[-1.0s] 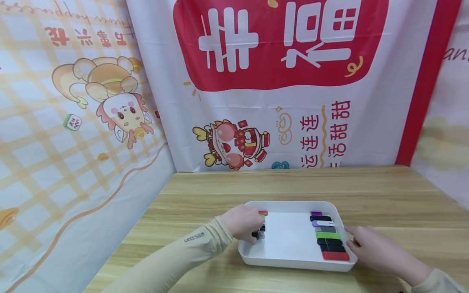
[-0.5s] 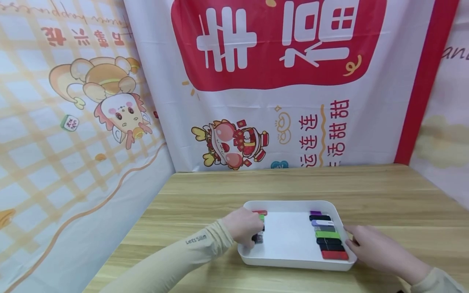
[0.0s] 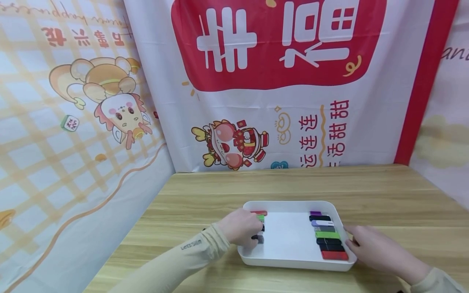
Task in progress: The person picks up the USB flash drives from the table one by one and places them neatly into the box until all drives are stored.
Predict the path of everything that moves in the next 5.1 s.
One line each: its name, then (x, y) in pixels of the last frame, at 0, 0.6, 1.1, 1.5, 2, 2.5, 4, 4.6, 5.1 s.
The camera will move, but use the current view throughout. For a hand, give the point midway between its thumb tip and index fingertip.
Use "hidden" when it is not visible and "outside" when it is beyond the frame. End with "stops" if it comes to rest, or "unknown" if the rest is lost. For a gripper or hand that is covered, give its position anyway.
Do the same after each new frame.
black USB flash drive: hidden (211, 236) (211, 236) (211, 235) (209, 234) (209, 234) (214, 233) (217, 231) (220, 228)
left hand: (249, 236) (228, 221) (214, 226) (206, 232) (201, 235) (203, 238) (205, 237) (207, 237) (212, 234)

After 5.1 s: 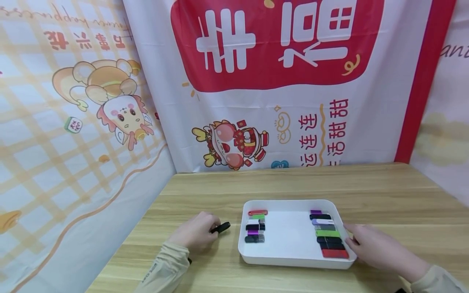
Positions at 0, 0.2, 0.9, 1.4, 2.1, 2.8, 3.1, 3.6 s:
black USB flash drive: (221, 227) (222, 226) (227, 222) (233, 222) (245, 225) (257, 239) (256, 244) (256, 244)
left hand: (213, 233) (215, 232) (221, 225) (227, 225) (240, 227) (247, 239) (247, 242) (247, 243)

